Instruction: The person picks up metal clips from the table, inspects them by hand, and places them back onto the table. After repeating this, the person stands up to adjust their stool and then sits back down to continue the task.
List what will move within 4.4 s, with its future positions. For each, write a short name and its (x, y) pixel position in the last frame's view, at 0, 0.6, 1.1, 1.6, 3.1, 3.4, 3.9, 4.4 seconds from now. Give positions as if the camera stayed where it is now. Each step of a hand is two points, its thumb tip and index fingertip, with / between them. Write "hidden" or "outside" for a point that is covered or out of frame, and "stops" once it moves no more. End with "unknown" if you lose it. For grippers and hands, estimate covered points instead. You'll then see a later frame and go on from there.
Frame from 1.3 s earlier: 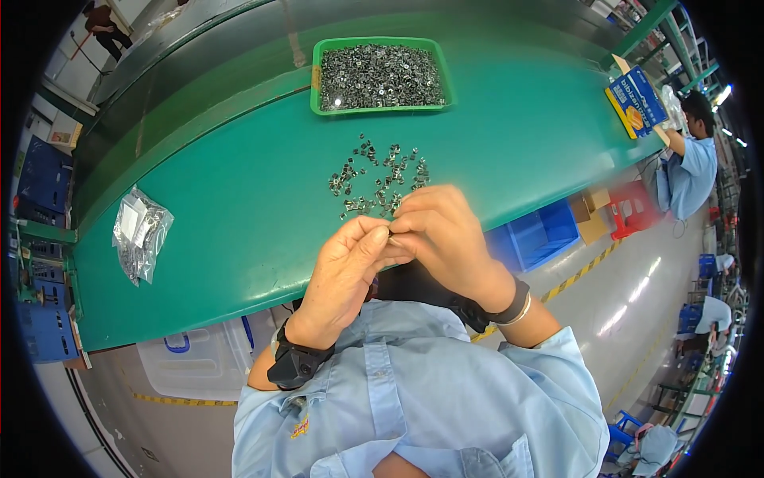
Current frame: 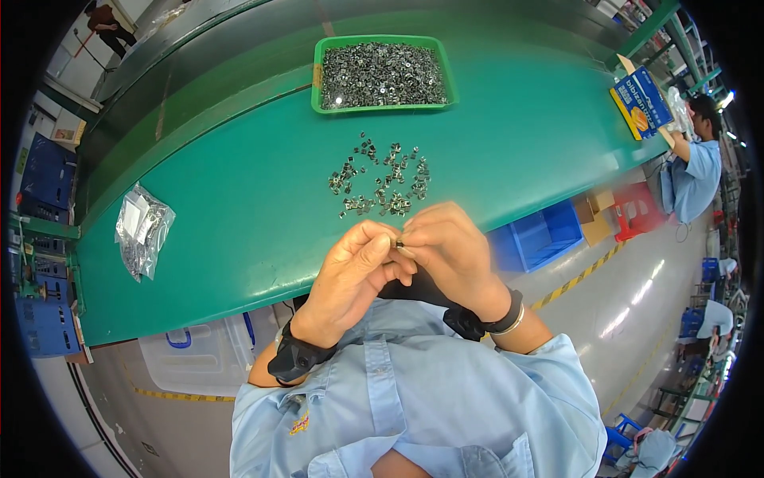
small metal clip: hidden hidden (416, 155) (414, 155) (403, 245) (396, 216) (424, 150) (424, 150)
left hand: (382, 237)/(392, 246) (374, 218)/(387, 215) (368, 224)/(380, 219) (369, 221)/(382, 216) (385, 235)/(396, 245) (379, 222)/(393, 225) (369, 228)/(385, 224) (382, 226)/(394, 220)
right hand: (406, 249)/(409, 239) (407, 186)/(411, 176) (428, 135)/(430, 127) (424, 160)/(423, 150) (408, 251)/(412, 240) (405, 213)/(409, 202) (430, 147)/(425, 137) (441, 175)/(440, 165)

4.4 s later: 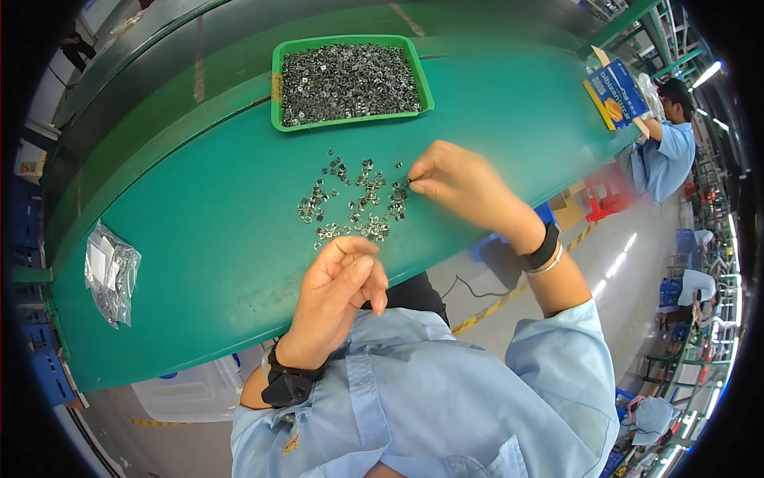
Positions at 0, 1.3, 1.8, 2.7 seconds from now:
small metal clip: (408, 182) (401, 240) (391, 250) (396, 274)
left hand: (363, 257)/(375, 248) (386, 238)/(402, 236) (376, 250)/(389, 254) (375, 262)/(388, 268)
right hand: (420, 192)/(418, 180) (408, 243)/(413, 232) (401, 255)/(404, 245) (398, 277)/(405, 267)

